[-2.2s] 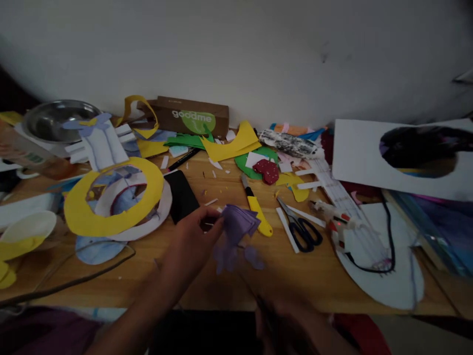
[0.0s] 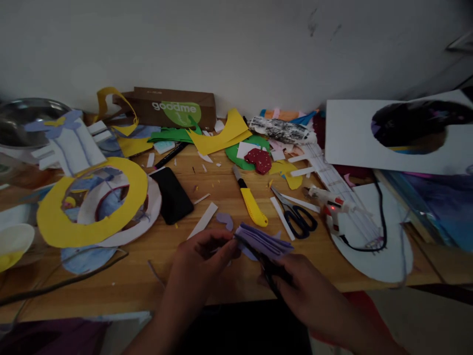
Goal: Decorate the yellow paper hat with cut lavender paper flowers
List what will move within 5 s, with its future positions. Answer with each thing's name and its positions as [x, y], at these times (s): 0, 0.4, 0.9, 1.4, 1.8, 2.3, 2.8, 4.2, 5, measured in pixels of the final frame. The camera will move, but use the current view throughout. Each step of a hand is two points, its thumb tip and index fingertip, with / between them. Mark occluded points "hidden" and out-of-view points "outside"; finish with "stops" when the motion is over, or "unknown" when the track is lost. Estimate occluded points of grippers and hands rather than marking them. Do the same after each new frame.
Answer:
folded lavender paper: [262, 244] [241, 219] [223, 206] [234, 209] [239, 214] [234, 227] [234, 250] [242, 259] [242, 261]
black-handled scissors: [266, 265] [282, 280] [253, 269] [256, 268] [263, 268] [274, 276] [271, 283] [265, 289] [266, 287]
left hand: [241, 243]/[236, 241] [227, 220]/[223, 214] [228, 226]/[226, 227] [225, 227]/[224, 235] [227, 229]/[227, 230] [225, 242]/[222, 217] [217, 241]/[219, 249] [230, 254]/[227, 252] [229, 259]/[230, 248]
right hand: [270, 273]/[257, 270] [275, 302]/[271, 298] [262, 295]/[252, 286] [261, 290]/[254, 286] [270, 290]/[263, 284] [277, 293]/[279, 309] [268, 303]/[280, 313] [263, 308]/[266, 317] [270, 305]/[263, 295]

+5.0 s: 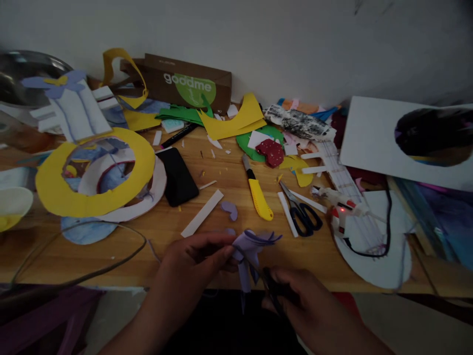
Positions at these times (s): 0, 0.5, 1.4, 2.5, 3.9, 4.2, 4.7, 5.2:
folded lavender paper: [250, 250] [251, 250] [258, 251] [261, 254] [229, 205] [229, 203] [237, 213] [245, 218]
black-handled scissors: [265, 278] [267, 279] [267, 283] [268, 282] [249, 262] [248, 262] [250, 260] [247, 265]
left hand: [236, 247]/[237, 237] [237, 252]/[238, 243] [236, 255]/[222, 258] [235, 255]/[226, 250] [225, 221]/[223, 218] [226, 223]/[223, 213] [234, 228]/[234, 225] [234, 231]/[224, 228]
right hand: [269, 296]/[261, 285] [268, 295]/[266, 295] [271, 299]/[266, 301] [274, 299]/[264, 297] [252, 276]/[246, 273] [253, 277]/[248, 276] [257, 277]/[254, 275] [252, 278]/[248, 275]

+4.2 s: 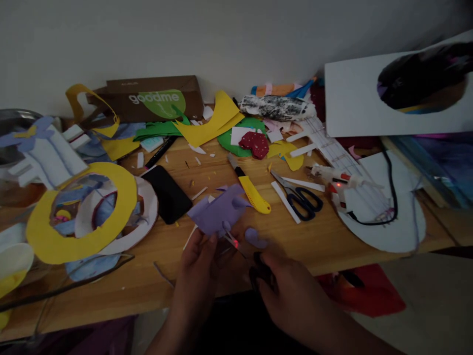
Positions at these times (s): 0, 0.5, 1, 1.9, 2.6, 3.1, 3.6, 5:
folded lavender paper: [220, 210] [231, 218] [240, 221] [251, 226] [251, 224] [252, 224] [260, 228] [266, 248]
black-handled scissors: [253, 263] [256, 260] [254, 265] [257, 267] [257, 263] [258, 264] [260, 263] [261, 268]
left hand: [220, 232]/[218, 221] [229, 235]/[230, 230] [231, 237]/[221, 236] [242, 244]/[239, 243] [245, 241]/[241, 241] [245, 242]/[242, 241] [246, 243]/[242, 243] [243, 251]/[247, 255]
right hand: [261, 277]/[257, 278] [265, 276]/[262, 275] [261, 278]/[257, 275] [260, 282]/[257, 280] [260, 280]/[257, 276] [261, 280]/[255, 275] [264, 280]/[253, 269] [268, 283]/[248, 262]

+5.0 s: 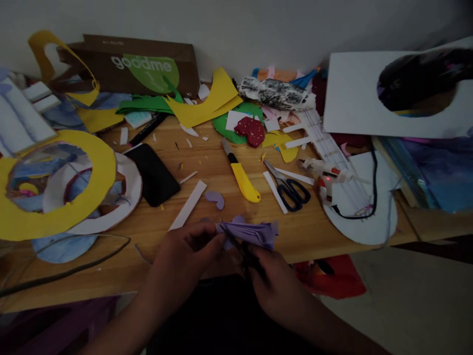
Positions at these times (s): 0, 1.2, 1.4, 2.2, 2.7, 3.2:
folded lavender paper: [251, 234] [247, 219] [246, 220] [241, 218] [232, 211] [230, 200]
black-handled scissors: [245, 254] [247, 246] [247, 249] [250, 251] [250, 242] [251, 240]
left hand: [228, 236]/[231, 241] [227, 227]/[222, 231] [228, 231]/[224, 232] [227, 234]/[229, 235] [227, 223]/[228, 225] [232, 222]/[232, 226]
right hand: [249, 268]/[232, 248] [252, 258]/[238, 245] [253, 260]/[239, 249] [256, 259]/[242, 246] [257, 256]/[244, 246] [258, 254]/[249, 248]

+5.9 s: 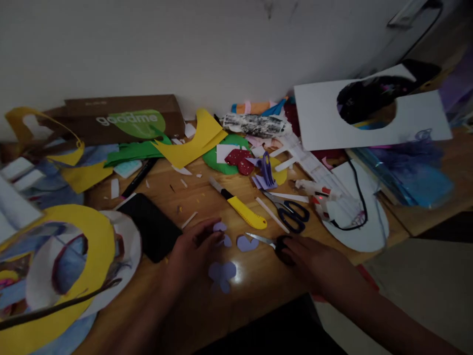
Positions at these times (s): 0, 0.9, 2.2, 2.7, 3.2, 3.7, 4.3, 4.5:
small lavender paper flower: hidden hidden hidden hidden hidden [185, 209] [214, 223] hidden
left hand: [221, 232]/[220, 219] [212, 234]/[213, 225] [208, 215]/[206, 222] [205, 205]/[210, 210] [209, 198]/[210, 202] [184, 206]/[189, 209] [212, 224]/[214, 233] [213, 239]/[215, 231]
right hand: [294, 254]/[281, 248] [217, 228]/[201, 223] [219, 211]/[215, 208] [237, 193]/[234, 194] [235, 187]/[234, 191] [219, 197]/[212, 195] [220, 220]/[216, 221] [238, 219]/[236, 220]

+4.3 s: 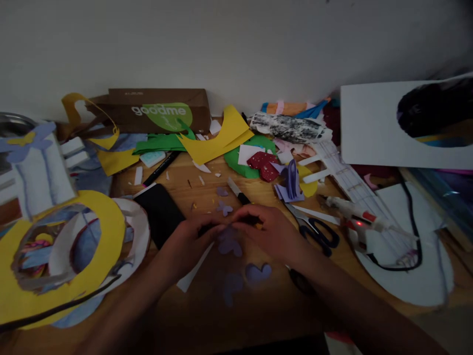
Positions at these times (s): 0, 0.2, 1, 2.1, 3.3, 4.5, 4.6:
white hot glue gun: [357, 215] [357, 215] [357, 215] [357, 215] [296, 252] [272, 245] [273, 245]
large lavender paper flower: [230, 247] [230, 247] [238, 244] [237, 237] stops
small lavender paper flower: [227, 227] hidden hidden [265, 207] stops
left hand: [225, 228]/[225, 237] [223, 243]/[226, 235] [225, 245]/[237, 237] [231, 226]/[236, 225] [233, 247]/[237, 228] [233, 248]/[233, 226] [232, 248]/[233, 225]
right hand: [234, 225]/[230, 226] [254, 228]/[251, 228] [257, 252]/[251, 255] [247, 252]/[248, 261] [298, 264]/[291, 247] [273, 252]/[272, 250] [274, 252]/[271, 251]

